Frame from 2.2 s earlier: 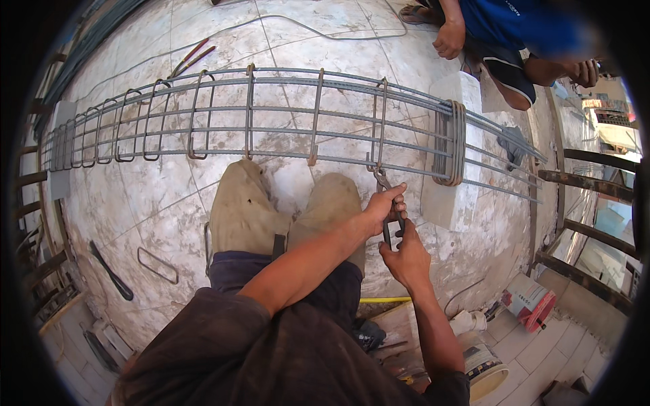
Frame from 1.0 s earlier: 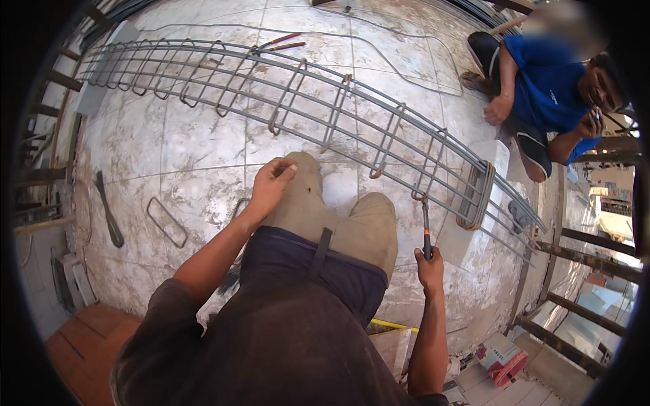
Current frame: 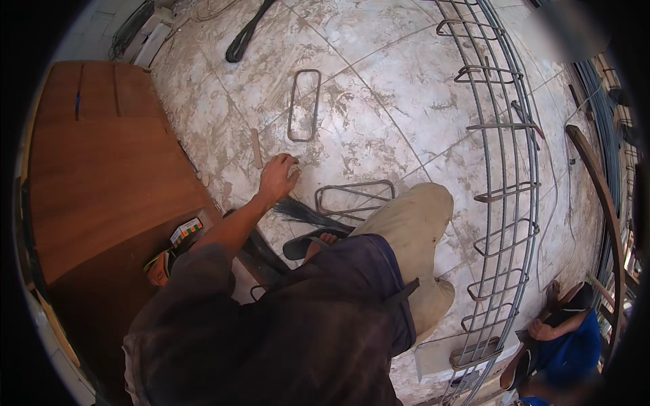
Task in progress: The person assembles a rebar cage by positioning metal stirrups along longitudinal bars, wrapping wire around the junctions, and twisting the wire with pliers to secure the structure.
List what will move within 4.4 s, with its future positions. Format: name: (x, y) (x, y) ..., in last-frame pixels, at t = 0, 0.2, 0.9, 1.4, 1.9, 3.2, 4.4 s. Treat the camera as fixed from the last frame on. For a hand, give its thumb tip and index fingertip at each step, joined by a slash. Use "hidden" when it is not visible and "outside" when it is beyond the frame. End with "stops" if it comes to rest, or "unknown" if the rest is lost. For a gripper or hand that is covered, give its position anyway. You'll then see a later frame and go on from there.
looped bundle of dark tie wire: (312, 216) (311, 220) (311, 214) (311, 163) (412, 197) stops
left hand: (296, 179)/(293, 168) (320, 234)/(327, 221) (304, 216)/(315, 207) (281, 178)/(280, 160) (342, 197)/(348, 178) (340, 205)/(352, 196) (347, 196)/(360, 189)
right hand: (386, 349)/(393, 348) (386, 353)/(392, 353) (381, 336)/(383, 336) (463, 328)/(470, 321) (506, 258)/(504, 237) (486, 265)/(494, 247) (507, 274)/(507, 278)

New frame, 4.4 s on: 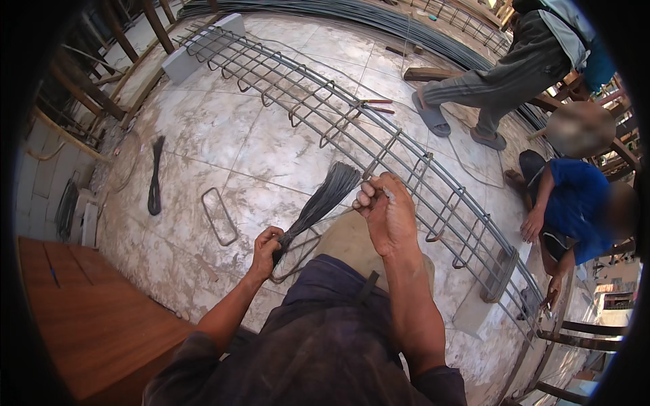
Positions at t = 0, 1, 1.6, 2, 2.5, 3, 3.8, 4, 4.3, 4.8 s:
looped bundle of dark tie wire: (312, 212) hidden (250, 247) stops
thin strand of tie wire: (365, 183) (505, 159) (383, 249) (382, 254) (422, 242) (422, 246) (446, 259) (453, 263) (471, 254) (465, 237)
left hand: (279, 245)/(285, 236) (486, 169)/(481, 169) (284, 150)/(281, 115) (373, 247)/(368, 247) (407, 245)/(404, 242) (410, 250)/(406, 246) (431, 265)/(431, 260) (444, 270)/(444, 267) (459, 245)/(455, 245) (459, 239)/(455, 239)
right hand: (375, 180)/(382, 183) (525, 165)/(527, 153) (398, 266)/(395, 259) (398, 262)/(399, 257) (434, 246)/(446, 231) (434, 250)/(441, 235) (465, 255)/(460, 251) (472, 248)/(468, 245) (494, 251)/(495, 252) (476, 225)/(476, 232)

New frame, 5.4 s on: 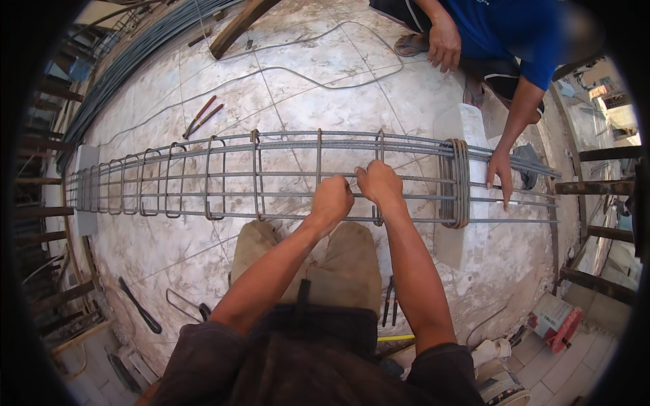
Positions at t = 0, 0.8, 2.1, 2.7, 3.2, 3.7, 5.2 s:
thin strand of tie wire: (352, 180) (377, 180) (385, 180) (387, 178) (390, 176) (399, 210) (374, 249)
left hand: (344, 192)/(344, 193) (369, 196)/(370, 189) (381, 173)/(372, 187) (383, 180)/(377, 191) (391, 184)/(390, 189) (404, 270)/(404, 232) (385, 308)/(376, 275)
right hand: (358, 170)/(370, 176) (388, 165)/(387, 164) (393, 179)/(386, 181) (393, 170)/(396, 168) (394, 185)/(395, 181) (403, 180)/(399, 186) (396, 297)/(405, 296)

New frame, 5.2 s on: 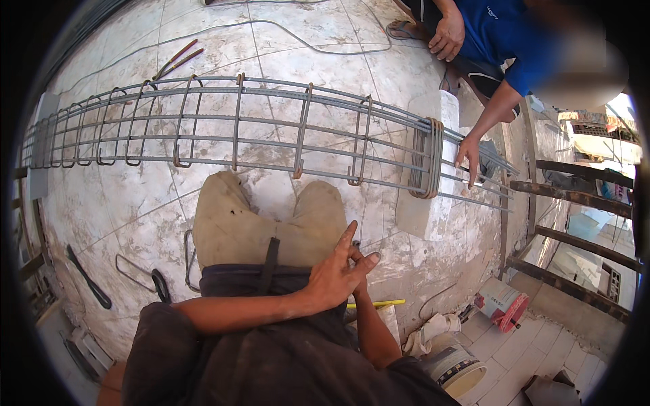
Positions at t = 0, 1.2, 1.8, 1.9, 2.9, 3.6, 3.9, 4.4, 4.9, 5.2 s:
black pincer pliers with orange bands: (354, 254) (411, 160) (382, 133) (381, 133) (383, 145) (375, 132) (382, 136) (389, 135) (398, 151) (379, 197)
thin strand of tie wire: (361, 203) (379, 211) (382, 207) (382, 207) (384, 144) hidden hidden hidden hidden hidden
left hand: (372, 262)/(359, 230) (366, 285)/(378, 267) (374, 287)/(387, 266) (374, 287)/(388, 266) (389, 128)/(413, 142) (385, 125)/(401, 135) (396, 125)/(395, 145) (396, 125)/(408, 138) (393, 135)/(407, 149) (380, 177)/(402, 188)
right hand: (356, 264)/(365, 263) (428, 180)/(428, 166) (422, 151)/(402, 132) (422, 150)/(402, 132) (396, 151)/(413, 168) (415, 164)/(427, 176) (431, 173)/(432, 158) (435, 160)/(447, 154) (428, 180)/(439, 180) (392, 234)/(393, 248)

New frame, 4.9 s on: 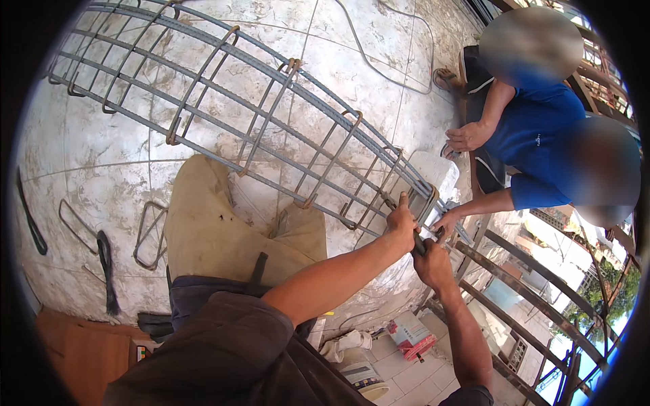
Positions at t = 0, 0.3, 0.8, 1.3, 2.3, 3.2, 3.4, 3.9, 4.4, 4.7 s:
black pincer pliers with orange bands: (412, 231) (392, 270) (344, 308) (309, 330) (320, 266) stops
thin strand of tie wire: hidden hidden hidden (317, 301) (233, 289) (275, 305) (274, 302) (274, 327) (257, 316) (254, 322)
left hand: (402, 193)/(408, 212) (387, 245)/(398, 260) (346, 294)/(354, 295) (327, 300)/(329, 302) (231, 289)/(228, 295) (272, 312)/(269, 316) (271, 310)/(269, 312) (268, 339)/(265, 334) (246, 331)/(248, 313) (229, 338)/(239, 330)
right hand: (415, 251)/(422, 252) (376, 294)/(369, 301) (327, 343)/(306, 336) (305, 363)/(290, 354) (308, 275)/(323, 268) (280, 313)/(287, 305) (272, 313)/(277, 304) (278, 323)/(272, 314) (277, 305)/(269, 298) (285, 300)/(279, 291)

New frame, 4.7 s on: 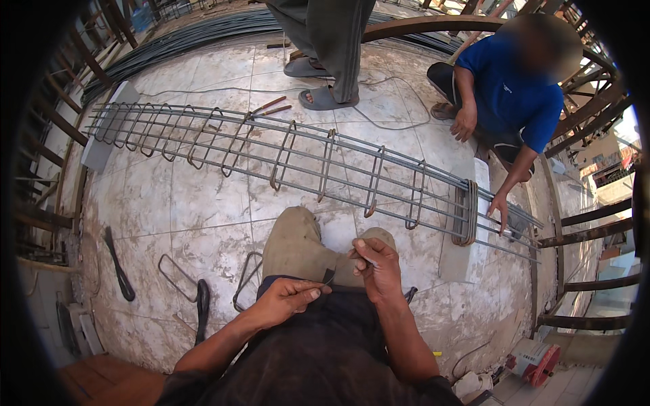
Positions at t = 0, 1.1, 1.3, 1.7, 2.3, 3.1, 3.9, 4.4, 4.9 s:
thin strand of tie wire: (339, 274) (331, 240) (336, 232) (352, 219) (374, 213) (375, 212) (372, 222) (374, 219) (378, 208)
left hand: (318, 290)/(328, 290) (320, 254)/(324, 253) (329, 245)/(337, 243) (344, 231)/(353, 224) (376, 217)/(374, 216) stops
right hand: (361, 243)/(356, 243) (378, 183)/(382, 182) (379, 184)/(383, 182) (380, 185)/(385, 184) (380, 185)/(385, 186) (377, 205)/(379, 207) (375, 215)/(373, 215) (381, 215)/(378, 208) (382, 202)/(384, 198)

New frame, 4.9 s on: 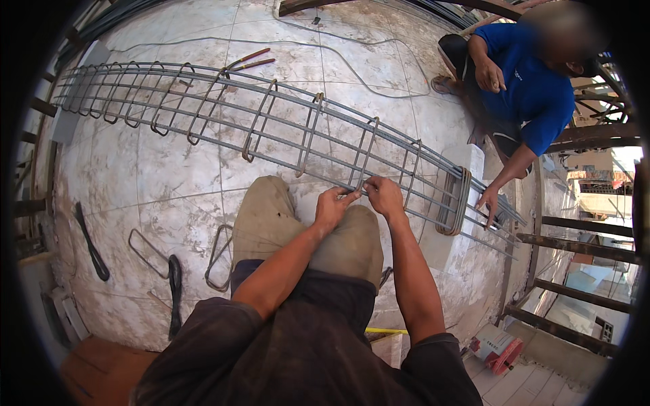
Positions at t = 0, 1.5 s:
thin strand of tie wire: (363, 189) (367, 216)
left hand: (357, 194)/(352, 193) (382, 239)/(379, 236)
right hand: (369, 184)/(371, 178) (368, 192)/(361, 196)

